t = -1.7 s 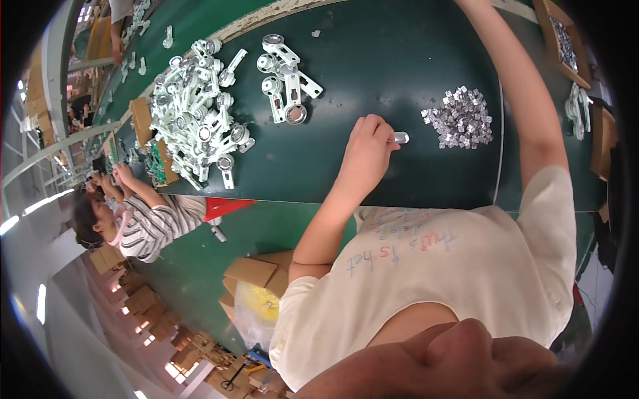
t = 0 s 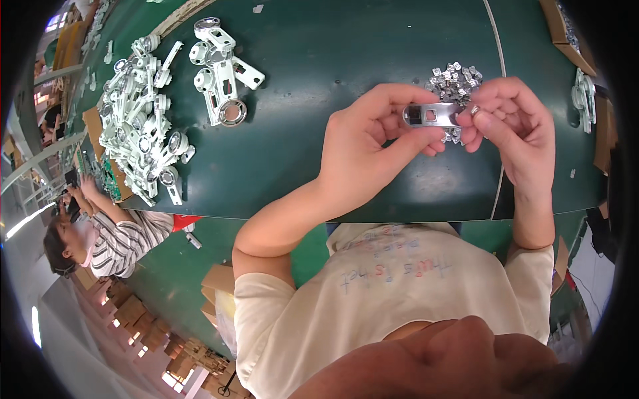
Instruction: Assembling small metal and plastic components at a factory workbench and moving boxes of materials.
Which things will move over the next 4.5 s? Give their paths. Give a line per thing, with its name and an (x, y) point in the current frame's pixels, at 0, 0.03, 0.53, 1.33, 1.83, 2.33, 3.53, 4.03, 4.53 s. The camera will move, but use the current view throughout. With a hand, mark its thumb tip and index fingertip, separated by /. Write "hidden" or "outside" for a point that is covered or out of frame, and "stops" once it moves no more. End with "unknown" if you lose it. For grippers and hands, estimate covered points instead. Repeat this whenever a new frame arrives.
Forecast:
mint plastic fan housing: hidden hidden hidden hidden hidden (583, 99) (474, 131) (476, 134) (476, 142)
silver oval cover plate: (432, 115) (431, 114) (436, 108) (428, 126) (439, 121) (432, 128) hidden hidden hidden
small silver button: (474, 110) (473, 110) (480, 107) (442, 130) hidden hidden hidden hidden hidden
left hand: (431, 134)/(432, 96) (430, 133)/(432, 95) (434, 111)/(440, 109) (428, 122)/(436, 112) (435, 138)/(443, 103) (427, 140)/(431, 108) (437, 141)/(441, 107) (445, 146)/(443, 110) (433, 130)/(440, 110)
right hand: (481, 117)/(470, 89) (480, 116)/(468, 88) (487, 117)/(483, 99) (461, 161)/(458, 134) (467, 152)/(463, 122) (588, 120)/(598, 109) (473, 144)/(479, 109) (473, 145)/(479, 111) (463, 154)/(469, 122)

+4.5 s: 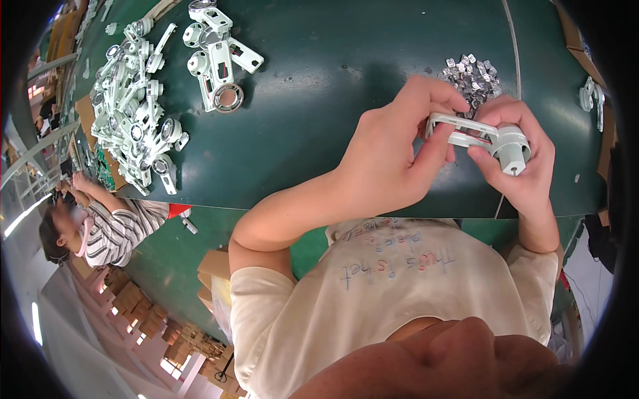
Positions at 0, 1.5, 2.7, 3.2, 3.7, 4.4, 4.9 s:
mint plastic fan housing: (481, 138) outside stops
left hand: (443, 125)/(452, 104) (412, 138)/(427, 72) outside (22, 190)/(20, 177) unknown
right hand: (472, 153)/(480, 119) (560, 224)/(593, 213) unknown

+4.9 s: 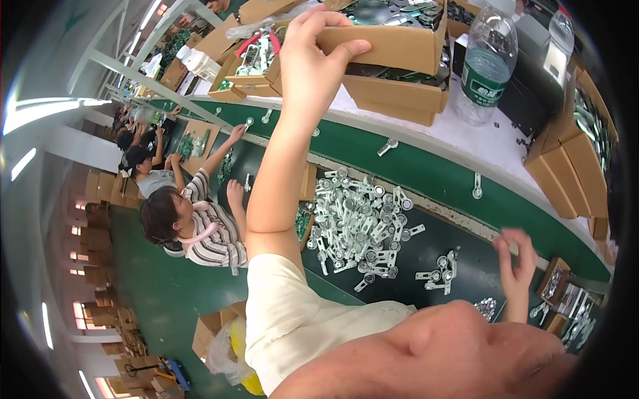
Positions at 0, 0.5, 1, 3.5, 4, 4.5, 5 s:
cardboard tray of pale green plates: (589, 125) (589, 125) hidden (581, 185) (604, 164) stops
left hand: (362, 40)/(347, 25) (290, 22)/(270, 8) (280, 18)/(257, 9) (556, 152)/(565, 137) (517, 156)/(532, 146) (485, 273)/(500, 272) (479, 342)/(487, 339)
right hand: (503, 243)/(508, 233) (426, 103)/(423, 82) (433, 87)/(443, 61) unknown

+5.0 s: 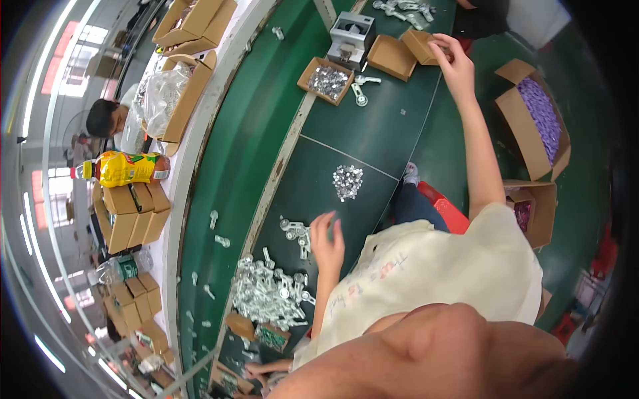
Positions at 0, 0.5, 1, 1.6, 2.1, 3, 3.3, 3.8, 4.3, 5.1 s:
small empty cardboard tray: (422, 47) (436, 58) (504, 195) (476, 255) (438, 229) (495, 269) (506, 235) (547, 183) (552, 214) (584, 212)
small empty cardboard tray: (391, 57) (391, 57) (408, 63) (548, 148) (570, 194) (533, 275) (539, 242) (574, 199) (576, 220) (603, 212)
left hand: (337, 221)/(333, 213) (416, 113)/(402, 92) (415, 85)/(412, 91) (533, 145)/(528, 144) (559, 185)/(554, 182) (517, 279)/(517, 268) (525, 251)/(524, 246) (562, 215)/(560, 215) (569, 232)/(566, 224) (596, 222)/(596, 214)
right hand: (441, 52)/(443, 41) (443, 69)/(448, 69) (504, 189)/(508, 193) (486, 244)/(484, 251) (463, 219)/(457, 227) (507, 298)/(510, 296) (524, 310)/(532, 306) (485, 319)/(483, 319) (540, 295)/(537, 296) (584, 268)/(582, 269)

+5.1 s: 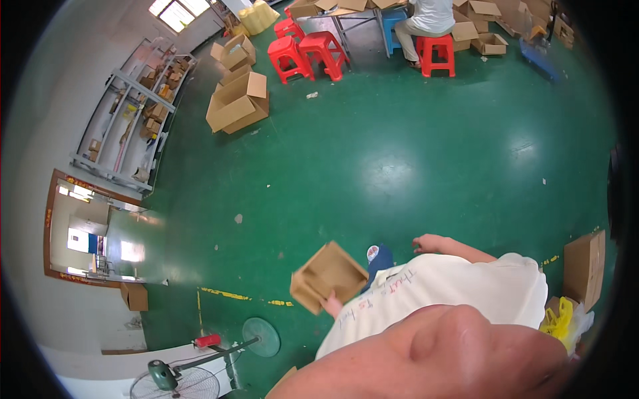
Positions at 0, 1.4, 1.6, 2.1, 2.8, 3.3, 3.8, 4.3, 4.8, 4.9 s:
small empty cardboard tray: (333, 273) (335, 56) (326, 46) (296, 46) (272, 49) (277, 44) (291, 24) (302, 14) (323, 24) (324, 24)
small empty cardboard tray: (308, 289) (316, 58) (310, 51) (280, 49) (259, 50) (263, 45) (272, 30) (283, 18) (306, 16) (307, 16)
large cardboard box of silver parts: hidden (308, 3) (308, 3) (307, 1) outside outside outside outside outside outside
left hand: (332, 288)/(323, 290) (327, 58)/(326, 63) (321, 50)/(321, 53) (294, 46)/(290, 52) (271, 49)/(271, 53) (271, 45)/(270, 50) (283, 27)/(284, 32) (294, 16)/(294, 22) (310, 24)/(308, 23) (311, 24)/(309, 23)
right hand: (415, 253)/(415, 246) (379, 53)/(382, 53) (374, 37)/(377, 38) (331, 11)/(343, 16) (326, 13)/(329, 14) (321, 6)/(324, 7) outside (339, 8)/(347, 11) (354, 18)/(364, 23) (354, 19)/(365, 24)

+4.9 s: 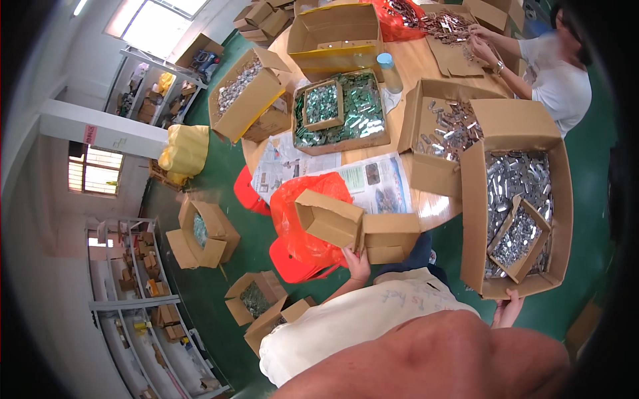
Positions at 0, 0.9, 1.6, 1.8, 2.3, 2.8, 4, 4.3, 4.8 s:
small empty cardboard tray: (389, 237) (372, 225) (404, 237) (441, 231) (505, 209) (550, 212) (444, 211) (377, 233) (316, 206)
small empty cardboard tray: (329, 218) (325, 210) (360, 220) (411, 201) (502, 170) (560, 175) (411, 180) (334, 231) (275, 209)
large cardboard box of silver parts: (517, 209) (506, 185) (541, 306) (541, 315) (541, 318) (532, 319) (536, 265) (494, 202) (368, 134)
left hand: (362, 248)/(353, 246) (354, 232)/(345, 236) (384, 247)/(372, 245) (423, 239)/(412, 234) (497, 203)/(492, 196) (548, 199)/(547, 191) (424, 208)/(417, 206) (361, 242)/(355, 247) (300, 213)/(297, 221)
right hand: (509, 289)/(518, 280) (502, 278)/(509, 269) (498, 349)/(508, 339) (495, 353)/(504, 345) (493, 338)/(496, 339) (494, 323)/(491, 331) (500, 322)/(506, 322) (500, 259)/(507, 248) (429, 178)/(432, 168)

